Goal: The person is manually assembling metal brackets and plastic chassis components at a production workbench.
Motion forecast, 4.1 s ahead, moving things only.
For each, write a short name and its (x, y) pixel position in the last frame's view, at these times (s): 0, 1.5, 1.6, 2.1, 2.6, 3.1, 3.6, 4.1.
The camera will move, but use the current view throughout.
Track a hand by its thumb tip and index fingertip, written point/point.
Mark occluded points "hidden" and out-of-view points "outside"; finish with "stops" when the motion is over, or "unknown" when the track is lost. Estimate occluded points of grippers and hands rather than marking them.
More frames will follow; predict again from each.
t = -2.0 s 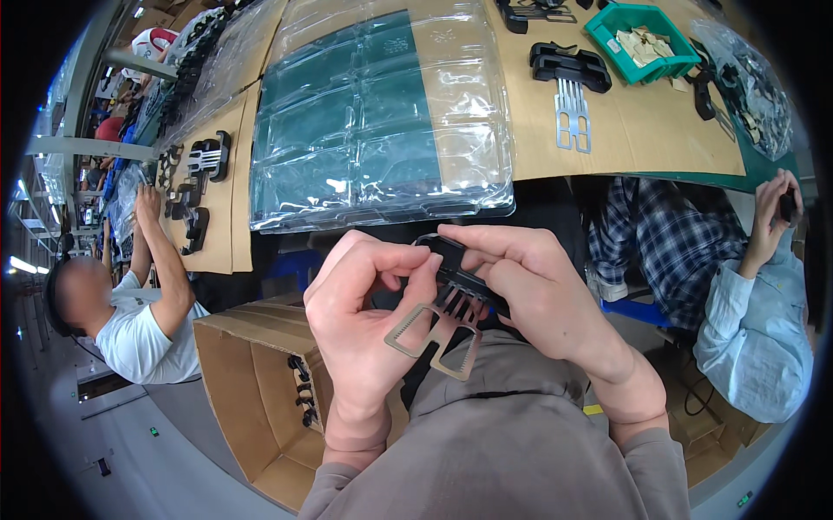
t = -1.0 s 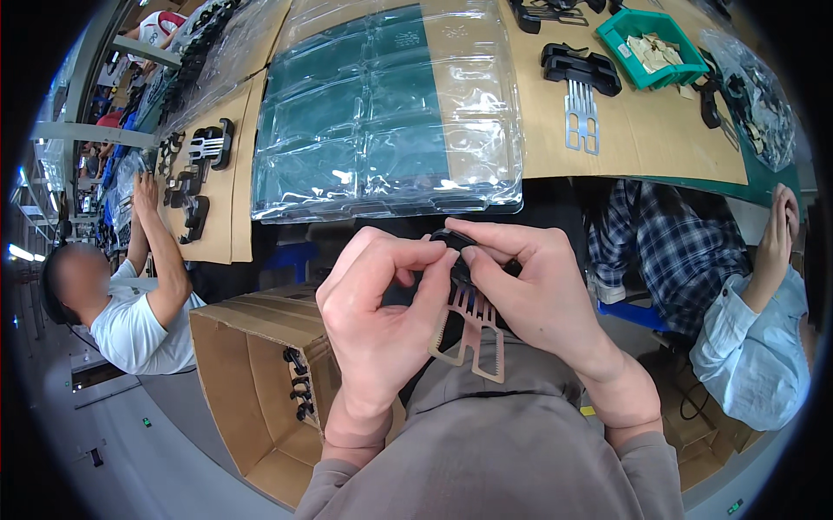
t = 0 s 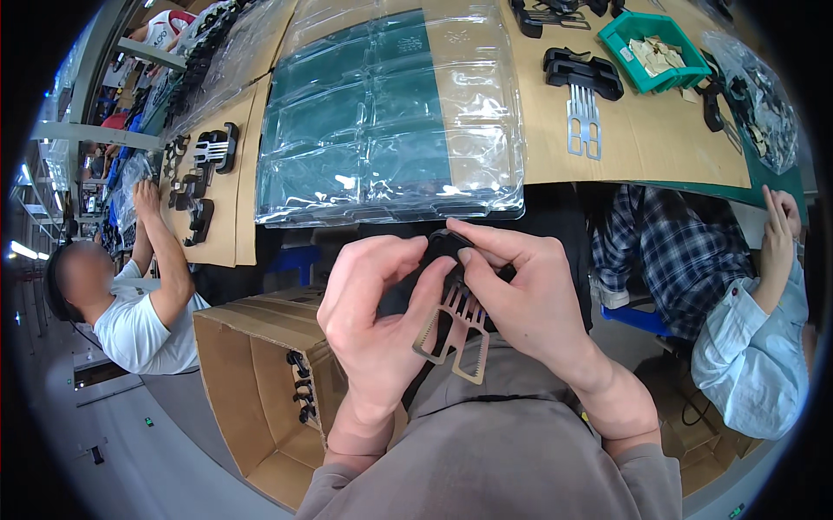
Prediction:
left hand: (438, 269)/(427, 249) (499, 239)/(493, 227) (501, 240)/(493, 225) (499, 247)/(491, 230) (497, 258)/(486, 221) (495, 266)/(490, 234) (520, 277)/(525, 254) (530, 258)/(530, 244)
right hand: (472, 263)/(452, 230) (510, 249)/(493, 216) (510, 249)/(494, 216) (498, 257)/(482, 228) (506, 255)/(500, 225) (506, 256)/(502, 234) (519, 251)/(510, 232) (551, 233)/(545, 211)

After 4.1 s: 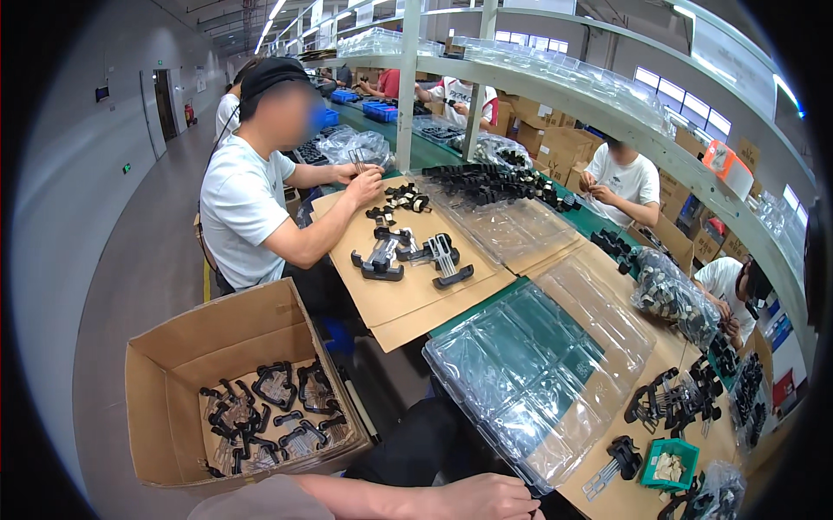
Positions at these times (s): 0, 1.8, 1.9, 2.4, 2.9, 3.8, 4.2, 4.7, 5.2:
black plastic clamp with slotted metal bracket: hidden outside outside outside outside (500, 517) outside outside outside
left hand: (527, 516)/(533, 511) outside/(519, 517) outside outside/(517, 518) (484, 513)/(508, 501) (484, 499)/(517, 495) (480, 509)/(504, 508) (496, 516)/(524, 514) (496, 515)/(524, 511)
right hand: (525, 514)/(534, 502) outside/(509, 509) outside/(509, 511) outside/(510, 509) outside/(528, 510) outside/(520, 514) outside outside outside/(535, 519)

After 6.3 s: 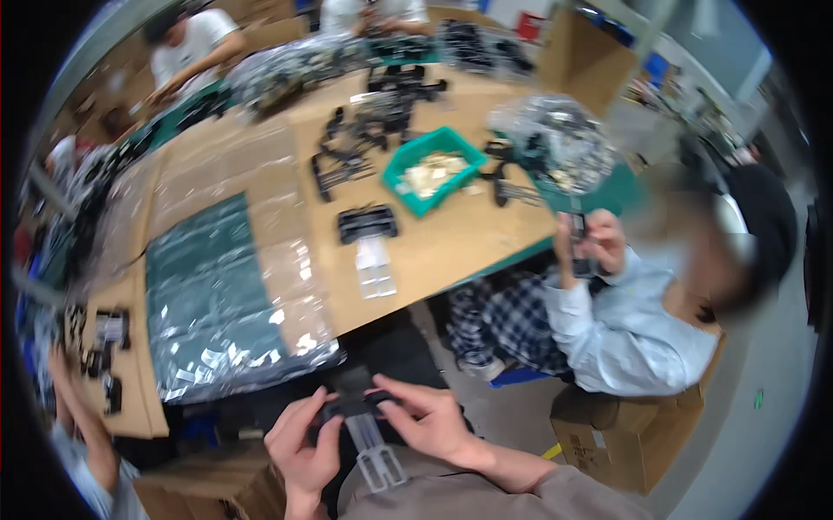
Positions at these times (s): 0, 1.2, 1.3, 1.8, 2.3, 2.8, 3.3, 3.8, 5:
black plastic clamp with slotted metal bracket: (363, 426) (345, 397) (340, 393) (378, 396) (365, 246) (372, 251) (364, 243) (361, 247) (375, 248)
black plastic clamp with slotted metal bracket: (370, 239) (370, 239) (370, 239) (370, 239) (370, 239) (370, 239) (356, 219) (360, 228) (377, 232)
left hand: (337, 423)/(324, 394) (311, 391)/(312, 371) (306, 389)/(301, 368) (346, 401)/(351, 366) (336, 237)/(339, 225) (350, 242)/(347, 219) (340, 233)/(341, 222) (350, 238)/(341, 218) (367, 268)/(369, 257)
right hand: (390, 411)/(379, 380) (359, 389)/(349, 363) (361, 390)/(353, 361) (418, 374)/(395, 353) (394, 242)/(391, 215) (398, 254)/(403, 219) (383, 241)/(372, 202) (386, 249)/(384, 217) (383, 267)/(392, 237)

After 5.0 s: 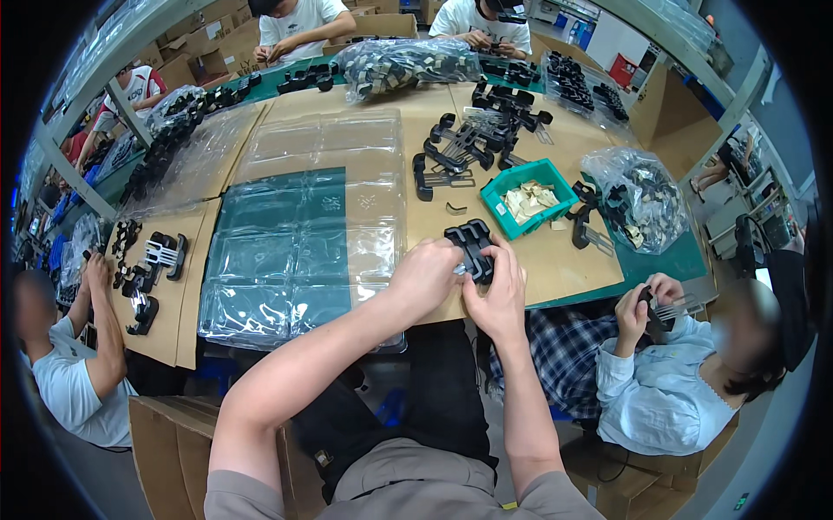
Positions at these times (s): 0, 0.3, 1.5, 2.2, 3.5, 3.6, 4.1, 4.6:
black plastic clamp with slotted metal bracket: (469, 257) (475, 254) (377, 137) (365, 131) (356, 131) stops
black plastic clamp with slotted metal bracket: (478, 243) (482, 243) (392, 122) (380, 126) stops
small curved black pad with adhesive backing: (456, 209) (456, 209) (456, 209) (456, 209) (456, 209) (456, 209) (453, 227) (451, 247)
left hand: (451, 274)/(455, 263) (460, 275)/(462, 268) (369, 166)/(371, 151) (351, 142)/(360, 136) (399, 419)/(411, 429) (407, 406)/(422, 402) (399, 420)/(413, 410) (386, 414)/(397, 404)
right hand: (467, 276)/(483, 251) (473, 272)/(488, 244) (440, 152)/(433, 130) (389, 212)/(381, 200) (470, 295)/(459, 298) (467, 316)/(458, 322) (453, 197)/(454, 174) (461, 257)/(463, 229)

